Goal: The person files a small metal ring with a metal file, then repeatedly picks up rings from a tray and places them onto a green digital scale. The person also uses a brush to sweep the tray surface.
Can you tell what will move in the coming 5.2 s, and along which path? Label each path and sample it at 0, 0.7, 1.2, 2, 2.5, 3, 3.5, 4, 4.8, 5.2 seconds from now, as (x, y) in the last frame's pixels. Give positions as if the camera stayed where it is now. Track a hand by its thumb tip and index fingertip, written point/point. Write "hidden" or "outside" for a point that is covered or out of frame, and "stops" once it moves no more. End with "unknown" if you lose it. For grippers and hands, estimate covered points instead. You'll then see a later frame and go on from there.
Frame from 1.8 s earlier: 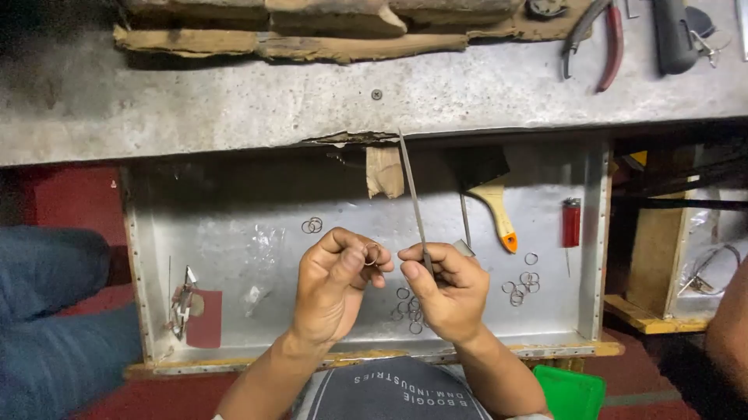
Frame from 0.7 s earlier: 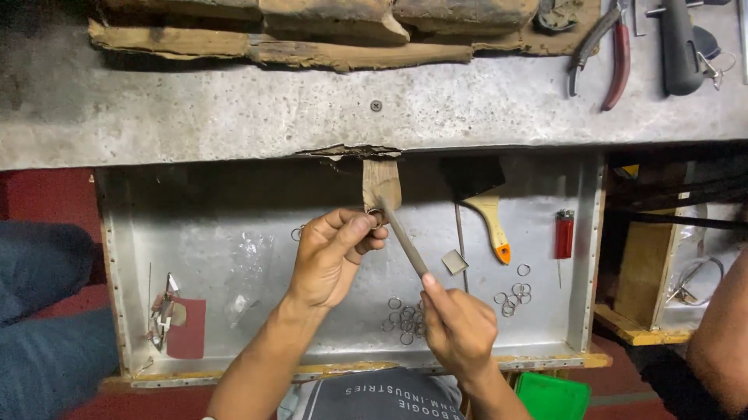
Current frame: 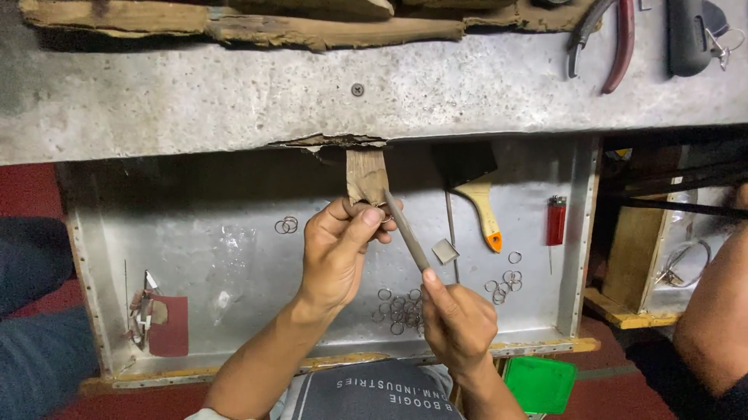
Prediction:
flat metal file: (411, 241) (404, 212) (404, 210) (425, 246) (422, 245) (416, 243) (411, 236) (406, 224) (411, 238) (399, 248)
small metal ring: (380, 215) (389, 210) (392, 209) (396, 209) (392, 210) (391, 211) (390, 212) (390, 212) (347, 221) (363, 206)
left hand: (375, 214)/(377, 217) (389, 209)/(391, 210) (389, 211)/(388, 213) (387, 211)/(395, 194) (385, 212)/(391, 207) (385, 212)/(391, 206) (385, 213)/(390, 206) (385, 213)/(391, 195) (354, 231)/(341, 226) (357, 207)/(353, 198)
right hand: (429, 284)/(429, 273) (432, 259)/(420, 246) (437, 258)/(424, 247) (445, 286)/(445, 278) (444, 285)/(440, 276) (440, 280)/(438, 272) (438, 275)/(432, 266) (437, 263)/(430, 254) (424, 280)/(437, 261) (409, 280)/(416, 256)

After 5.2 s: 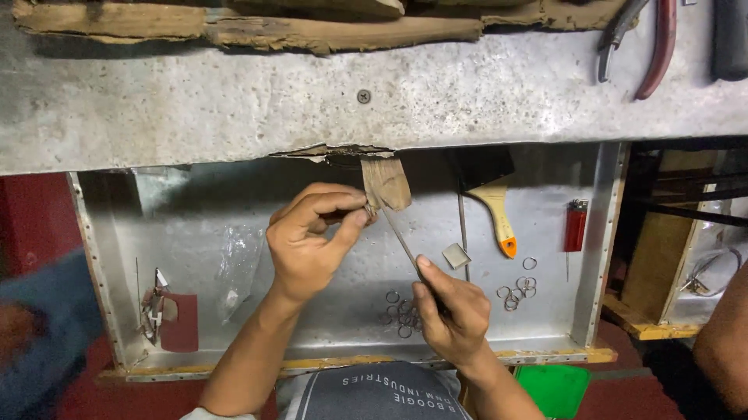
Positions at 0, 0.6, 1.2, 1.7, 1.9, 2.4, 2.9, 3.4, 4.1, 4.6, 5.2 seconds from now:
flat metal file: (408, 252) (403, 240) (402, 243) (405, 251) (393, 231) (426, 236) (422, 248) (420, 246) (407, 262) (410, 260) (396, 265)
small metal ring: (370, 211) (380, 223) (378, 224) (377, 223) (374, 223) (367, 216) (374, 229) (374, 218) (369, 222) stops
left hand: (365, 212)/(361, 203) (370, 213)/(371, 219) (371, 214)/(367, 218) (372, 215)/(370, 220) (369, 214)/(363, 217) (355, 209)/(353, 210) (371, 240)/(370, 232) (369, 222)/(365, 205) (365, 219)/(366, 211) (357, 217)/(363, 213) (368, 225)/(367, 219)
right hand: (418, 285)/(425, 262) (424, 284)/(426, 273) (423, 290)/(425, 280) (430, 295)/(426, 289) (424, 276)/(415, 268) (439, 282)/(448, 265) (432, 291)/(444, 268) (434, 294)/(444, 270) (443, 297)/(440, 288) (439, 303)/(442, 285) (439, 302)/(433, 289)

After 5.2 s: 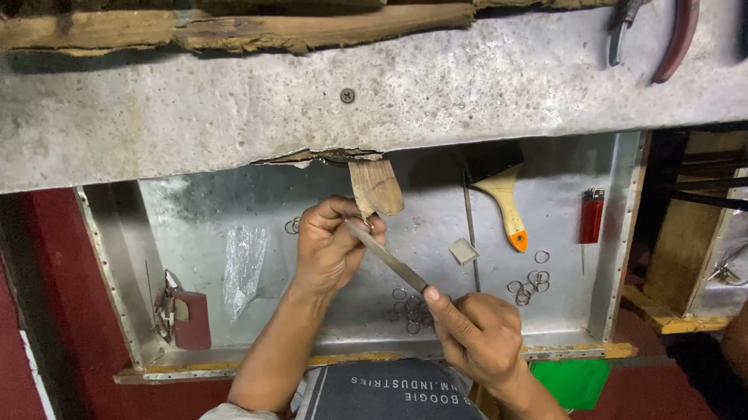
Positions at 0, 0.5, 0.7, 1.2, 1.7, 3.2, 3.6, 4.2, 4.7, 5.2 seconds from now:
flat metal file: (396, 265) (399, 268) (399, 264) (403, 260) (379, 238) (338, 246) (392, 256) (390, 251) (422, 242) (494, 190)
small metal ring: (367, 225) (364, 226) (368, 225) (368, 222) (368, 221) (368, 225) (367, 223) (365, 221) (371, 218) (368, 310)
left hand: (367, 225)/(365, 218) (360, 225)/(363, 213) (359, 227)/(361, 215) (364, 227)/(365, 215) (365, 225)/(361, 213) (370, 228)/(362, 220) (362, 229)/(362, 217) (364, 229)/(358, 215) (366, 221)/(360, 207) (369, 322)/(374, 304)
right hand: (442, 302)/(434, 290) (448, 301)/(439, 292) (455, 297)/(440, 289) (449, 293)/(442, 281) (437, 268)/(423, 260) (416, 274)/(394, 267) (448, 290)/(438, 279) (448, 283)/(437, 275) (457, 282)/(459, 272) (509, 230)/(511, 220)

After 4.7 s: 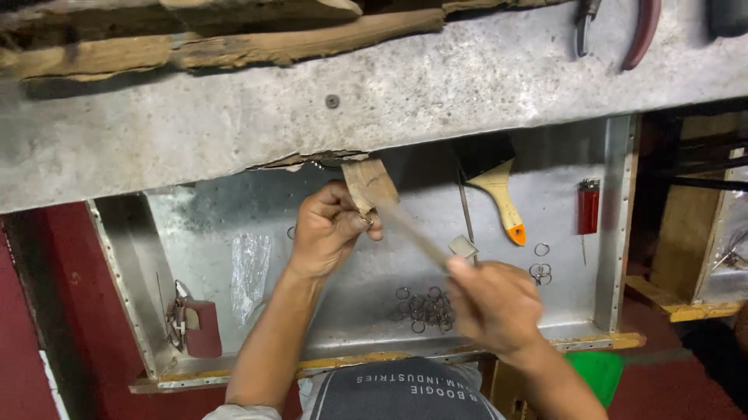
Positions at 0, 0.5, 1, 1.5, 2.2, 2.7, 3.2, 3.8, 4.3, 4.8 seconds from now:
flat metal file: (421, 239) (491, 187) (491, 187) (503, 203) stops
small metal ring: (369, 218) (370, 295) (378, 346) (371, 361) (519, 335) hidden hidden outside outside (570, 368)
left hand: (364, 222)/(359, 208) (370, 316)/(374, 299) (390, 384)/(353, 346) (371, 412)/(370, 374) (364, 292)/(364, 277) (245, 233)/(254, 228) (244, 237)/(262, 213) (267, 243)/(270, 211) (263, 242)/(262, 212) (255, 232)/(254, 210)
right hand: (456, 276)/(456, 265) (506, 223)/(507, 213) (502, 232)/(509, 225) (466, 316)/(467, 311) (540, 354)/(532, 348) (621, 378)/(624, 371) (613, 410)/(608, 403) outside outside (598, 408)/(597, 400)

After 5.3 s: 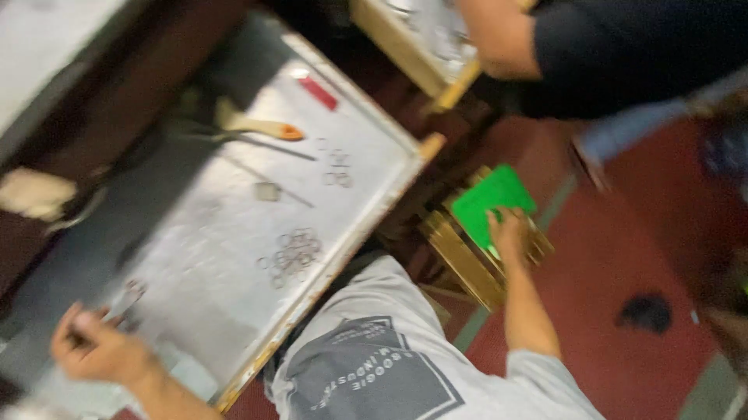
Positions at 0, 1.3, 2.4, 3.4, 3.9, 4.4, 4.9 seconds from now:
small bunch of metal rings: (133, 291) (169, 287) (272, 243) (270, 239) (266, 237) (314, 245) (304, 237)
small metal ring: hidden hidden (325, 205) (512, 155) (513, 214) stops
left hand: (81, 316)/(76, 309) (175, 287)/(162, 286) (271, 244)/(267, 239) (265, 239)/(266, 234) (262, 238)/(261, 233) (314, 248)/(309, 241) (310, 240)/(300, 230)
right hand: (490, 215)/(497, 210) (245, 263)/(237, 258) (338, 198)/(337, 198) (524, 160)/(521, 160) (517, 215)/(514, 209) (335, 253)/(333, 234) (372, 224)/(371, 215)

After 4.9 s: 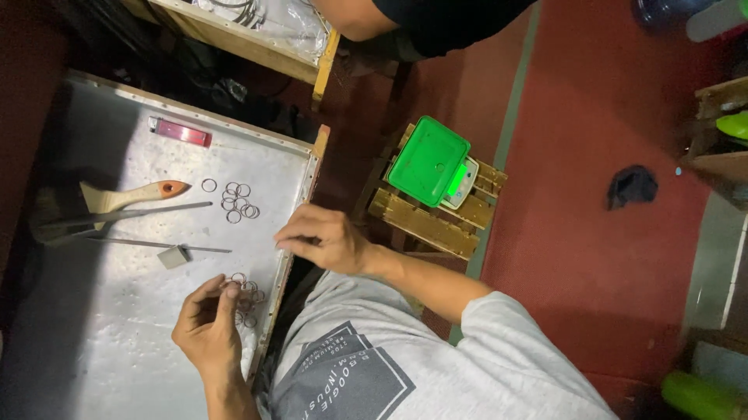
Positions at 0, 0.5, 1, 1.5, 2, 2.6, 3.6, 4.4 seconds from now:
small bunch of metal rings: (230, 282) (221, 285) (271, 285) (235, 288) (220, 292) (232, 287) (248, 282) (228, 299)
small metal ring: (436, 167) (436, 167) (436, 167) hidden hidden (244, 216) hidden hidden
left hand: (233, 285)/(219, 278) (216, 287)/(211, 281) (272, 290)/(270, 283) (234, 296)/(231, 291) (218, 298)/(216, 294) (233, 295)/(231, 290) (247, 286)/(241, 279) (214, 312)/(222, 310)
right hand: (281, 247)/(277, 239) (295, 239)/(291, 229) (264, 274)/(266, 268) (409, 135)/(408, 141) (444, 164)/(448, 176) (257, 211)/(256, 203) (438, 154)/(437, 147) (263, 273)/(259, 270)

